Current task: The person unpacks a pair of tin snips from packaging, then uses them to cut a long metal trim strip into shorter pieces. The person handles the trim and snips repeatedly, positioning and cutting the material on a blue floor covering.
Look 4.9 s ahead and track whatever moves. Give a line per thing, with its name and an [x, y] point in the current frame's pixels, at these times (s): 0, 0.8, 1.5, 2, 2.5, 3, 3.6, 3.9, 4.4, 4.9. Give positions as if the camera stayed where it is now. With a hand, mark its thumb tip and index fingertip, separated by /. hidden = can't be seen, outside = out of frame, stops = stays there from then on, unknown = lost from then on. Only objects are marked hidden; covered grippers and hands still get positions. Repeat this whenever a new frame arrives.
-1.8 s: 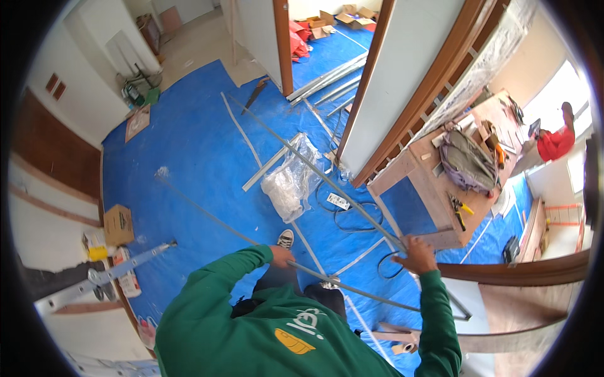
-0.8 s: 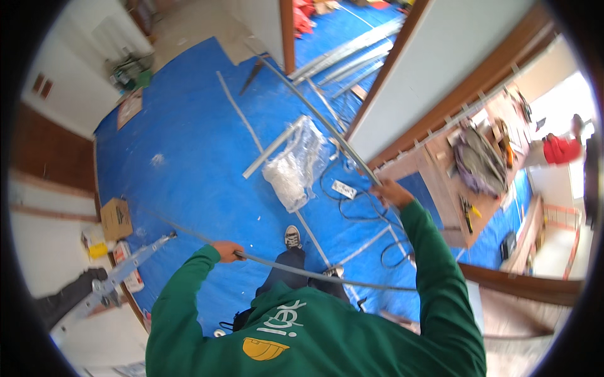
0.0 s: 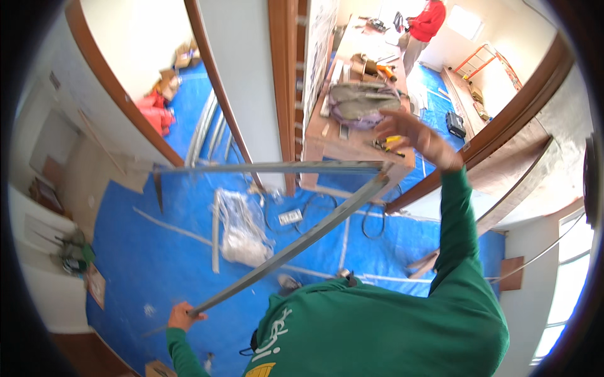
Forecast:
long bent metal trim strip: [316, 233] [230, 165] [170, 156] [199, 151] [210, 157] [199, 176] [201, 223] [209, 234] [220, 232] [204, 245]
yellow and black tin snips: [389, 145] [389, 145] [374, 154] [321, 175] [294, 155] [281, 162] [269, 211] [262, 224] [271, 225] [253, 230]
left hand: [204, 318]/[191, 316] [235, 208]/[199, 192] [184, 188]/[158, 163] [201, 188]/[181, 158] [208, 195]/[189, 165] [201, 208]/[180, 177] [203, 239]/[186, 218] [209, 246]/[193, 221] [221, 240]/[204, 218] [206, 252]/[187, 227]
right hand: [429, 137]/[381, 112] [296, 174]/[286, 183] [386, 166]/[384, 147] [348, 194]/[327, 179] [338, 169]/[301, 154] [325, 174]/[289, 156] [309, 217]/[306, 207] [297, 232]/[295, 223] [308, 241]/[297, 239] [288, 242]/[278, 234]

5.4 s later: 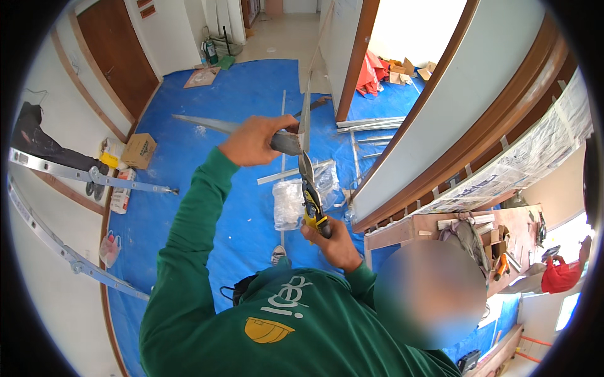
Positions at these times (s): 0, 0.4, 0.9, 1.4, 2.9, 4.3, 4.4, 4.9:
long bent metal trim strip: [290, 143] [294, 145] [300, 144] [302, 206] [301, 220] [291, 201] [284, 204] [243, 182]
yellow and black tin snips: [311, 198] [315, 196] [322, 190] [328, 241] [326, 245] [440, 308] stops
left hand: [282, 149]/[297, 128] [282, 149]/[300, 129] [289, 148]/[304, 129] [288, 199]/[305, 188] [296, 221]/[300, 203] [281, 213]/[286, 195] [281, 208]/[283, 192] [295, 215]/[299, 198]
right hand: [303, 228]/[307, 229] [312, 227]/[313, 223] [314, 217]/[321, 218] [330, 269]/[338, 271] [330, 270]/[341, 271] [427, 307]/[438, 313] [426, 306]/[441, 311] [249, 213]/[258, 179]

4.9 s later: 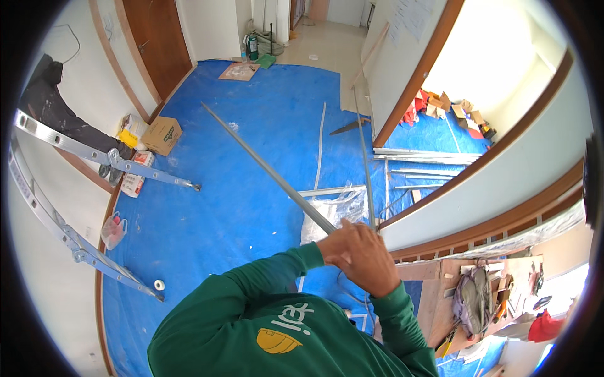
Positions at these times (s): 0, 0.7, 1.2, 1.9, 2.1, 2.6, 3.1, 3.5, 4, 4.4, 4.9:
long bent metal trim strip: [319, 219] [302, 212] [288, 243] [246, 245] [259, 218] [285, 235] [350, 278] [343, 309] [289, 335] outside outside
left hand: [362, 258]/[370, 242] [315, 280]/[332, 261] [236, 168]/[251, 181] [221, 112]/[233, 107] [253, 124]/[265, 119] [284, 275]/[281, 279] [259, 322]/[271, 325] [250, 345]/[263, 349] [235, 358]/[251, 362] [220, 375]/outside [262, 357]/[279, 360]
right hand: [332, 258]/[347, 224] [310, 226]/[310, 227] [300, 266]/[303, 266] [266, 315]/[267, 312] [275, 315]/[278, 312] [252, 249]/[322, 245] [293, 296]/[309, 310] [276, 340]/[293, 354] outside outside unknown

